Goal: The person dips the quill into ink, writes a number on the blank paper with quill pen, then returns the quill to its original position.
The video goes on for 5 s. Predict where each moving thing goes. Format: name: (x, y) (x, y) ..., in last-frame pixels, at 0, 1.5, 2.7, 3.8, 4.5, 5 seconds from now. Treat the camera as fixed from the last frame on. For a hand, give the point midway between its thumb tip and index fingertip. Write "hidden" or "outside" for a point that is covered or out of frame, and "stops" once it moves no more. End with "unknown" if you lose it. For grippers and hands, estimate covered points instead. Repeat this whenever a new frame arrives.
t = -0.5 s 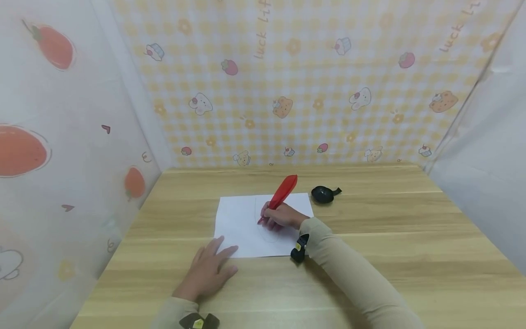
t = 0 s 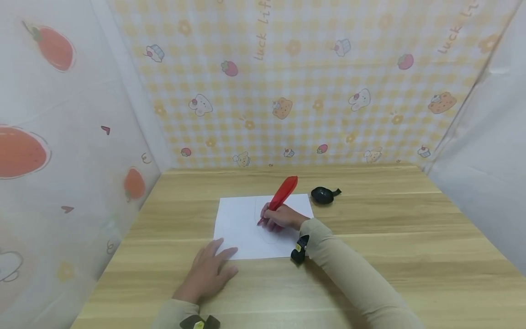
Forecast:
red feather quill pen: (281, 195) (283, 194) (311, 188) (335, 187) (349, 191) (345, 198)
right hand: (261, 218) (262, 217) (286, 203) (309, 192) (325, 188) (332, 189)

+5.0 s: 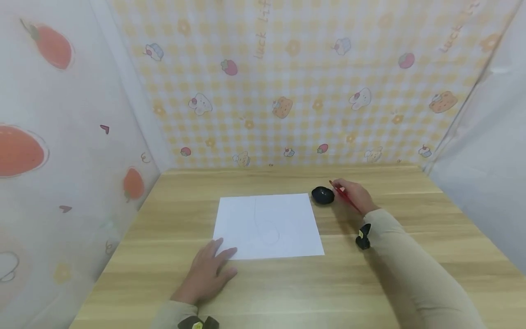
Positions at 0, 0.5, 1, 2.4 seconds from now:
red feather quill pen: (345, 197) (347, 208) (346, 217) (345, 218)
right hand: (333, 189) (339, 192) (340, 196) (338, 199)

